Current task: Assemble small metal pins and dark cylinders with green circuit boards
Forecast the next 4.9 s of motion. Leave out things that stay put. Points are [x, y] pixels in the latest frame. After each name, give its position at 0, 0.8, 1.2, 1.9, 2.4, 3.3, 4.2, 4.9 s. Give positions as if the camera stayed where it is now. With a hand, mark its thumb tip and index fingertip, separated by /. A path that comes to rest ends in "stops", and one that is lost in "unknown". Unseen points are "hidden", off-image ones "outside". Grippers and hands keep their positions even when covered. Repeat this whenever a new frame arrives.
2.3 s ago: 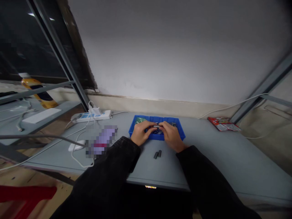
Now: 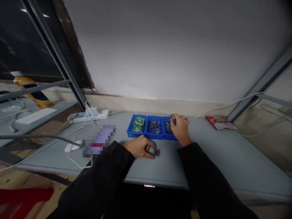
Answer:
small dark metal cylinder: [155, 153] [157, 124] stops
left hand: [154, 159]/[157, 152] [160, 129]/[158, 126] [158, 130]/[155, 128] [156, 126]/[155, 125] stops
right hand: [173, 120]/[170, 117] [161, 124]/[159, 127] [160, 126]/[157, 128] [161, 124]/[159, 124] [161, 124]/[159, 124] [161, 125]/[158, 123] [160, 125]/[158, 124] [160, 125]/[158, 127]

